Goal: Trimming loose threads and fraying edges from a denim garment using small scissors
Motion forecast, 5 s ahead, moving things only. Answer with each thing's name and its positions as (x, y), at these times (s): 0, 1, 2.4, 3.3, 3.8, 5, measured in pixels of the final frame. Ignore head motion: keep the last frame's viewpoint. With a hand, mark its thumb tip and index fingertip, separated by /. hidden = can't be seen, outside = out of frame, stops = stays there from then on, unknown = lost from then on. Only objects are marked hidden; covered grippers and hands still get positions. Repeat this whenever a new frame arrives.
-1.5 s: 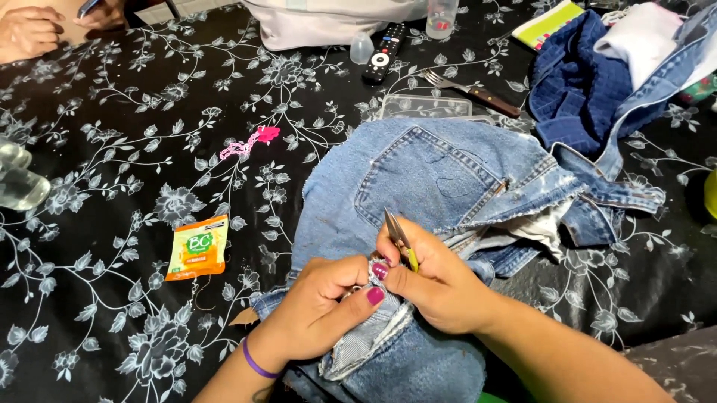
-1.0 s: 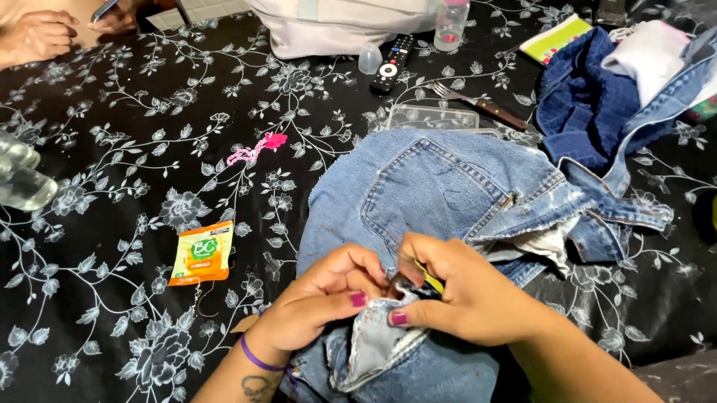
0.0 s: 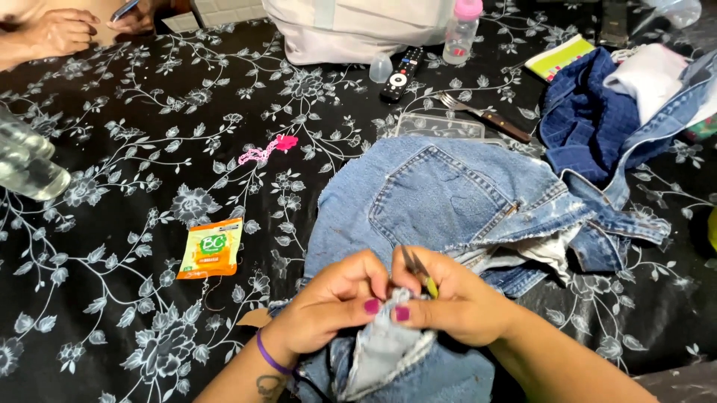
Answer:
light blue denim garment: (443, 238) (434, 239) (426, 242) (432, 234) (431, 217) (431, 239)
yellow thread snips: (421, 273) (384, 240) (384, 240) (384, 240) (392, 238) (410, 294)
left hand: (379, 304)/(379, 298) (390, 338)/(385, 330) (394, 343)/(355, 348) (388, 337)/(379, 326) (376, 336)/(390, 315) (349, 264)/(360, 262)
right hand: (393, 313)/(419, 294) (385, 363)/(392, 313) (382, 335)/(428, 346) (401, 286)/(422, 307) (412, 257)/(409, 244) (400, 315)/(386, 314)

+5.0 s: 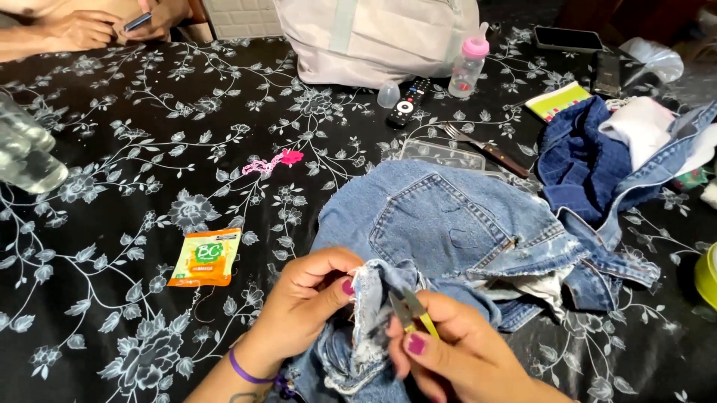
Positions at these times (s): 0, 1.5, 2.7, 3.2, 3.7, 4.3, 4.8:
light blue denim garment: (439, 264) (441, 264) (443, 264) (442, 266) (435, 242) (426, 262) (424, 260)
yellow thread snips: (419, 318) (415, 345) (410, 345) (431, 333) (478, 302) (460, 287) (458, 279)
left hand: (357, 283)/(367, 281) (382, 306)/(384, 306) (375, 299)/(381, 299) (371, 296)/(376, 293) (386, 318)/(391, 319) (388, 323)/(389, 325) (387, 327)/(387, 326)
right hand: (406, 339)/(390, 337) (416, 319)/(399, 357) (409, 321)/(395, 358) (433, 303)/(416, 348) (416, 319)/(465, 298) (406, 316)/(449, 303) (407, 312)/(446, 293)

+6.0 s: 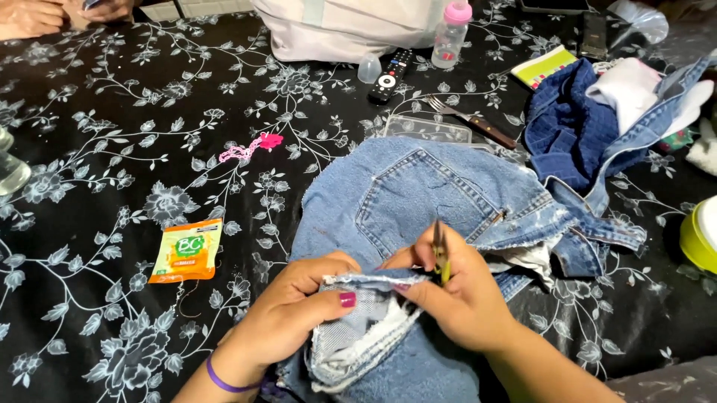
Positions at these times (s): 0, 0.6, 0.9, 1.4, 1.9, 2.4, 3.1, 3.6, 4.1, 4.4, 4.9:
light blue denim garment: (417, 233) (414, 236) (421, 245) (421, 238) (421, 245) (421, 241) (413, 253) (403, 262) (383, 274) (395, 269) (397, 296)
yellow thread snips: (441, 257) (439, 257) (489, 249) (397, 330) (398, 322) (430, 297) (385, 386) (432, 296) (409, 246) (422, 221) (413, 251)
left hand: (355, 299)/(351, 312) (378, 319)/(363, 331) (360, 278)/(356, 297) (356, 273)/(366, 279) (339, 271)/(348, 260) (355, 281)/(363, 266) (341, 285)/(347, 268) (317, 268)/(347, 242) (344, 283)/(354, 235) (347, 273)/(351, 259) (349, 275)/(360, 257)
right hand: (399, 278)/(428, 272) (398, 274)/(425, 274) (457, 247)/(469, 254) (394, 308)/(380, 346) (388, 297)/(382, 334) (420, 263)/(403, 296) (351, 382)/(377, 370) (416, 313)/(459, 304) (398, 257)/(407, 246) (403, 223)/(419, 213) (378, 272)/(398, 259)

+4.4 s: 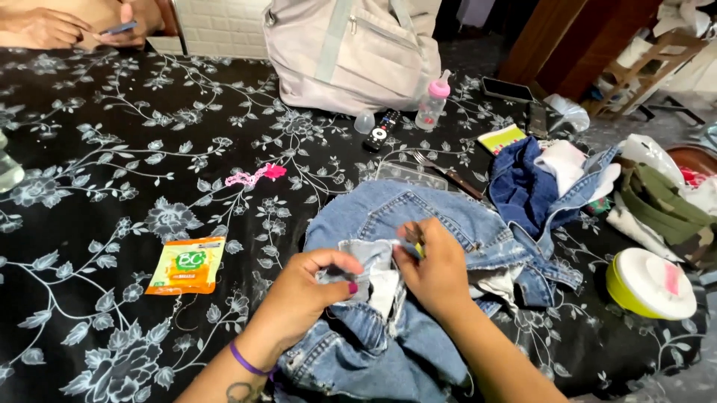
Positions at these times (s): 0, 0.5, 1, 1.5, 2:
light blue denim garment: (394, 285) (398, 307) (403, 300) (424, 271) (422, 276)
yellow thread snips: (417, 247) (412, 270) (419, 269) (430, 312) (402, 321)
left hand: (355, 286)/(360, 274) (356, 288)/(367, 273) (359, 292)/(372, 277) (360, 292)/(370, 271) (369, 300)/(377, 282)
right hand: (400, 249)/(415, 240) (381, 286)/(400, 276) (392, 281)/(411, 274) (422, 321)/(418, 325) (402, 326)/(397, 337)

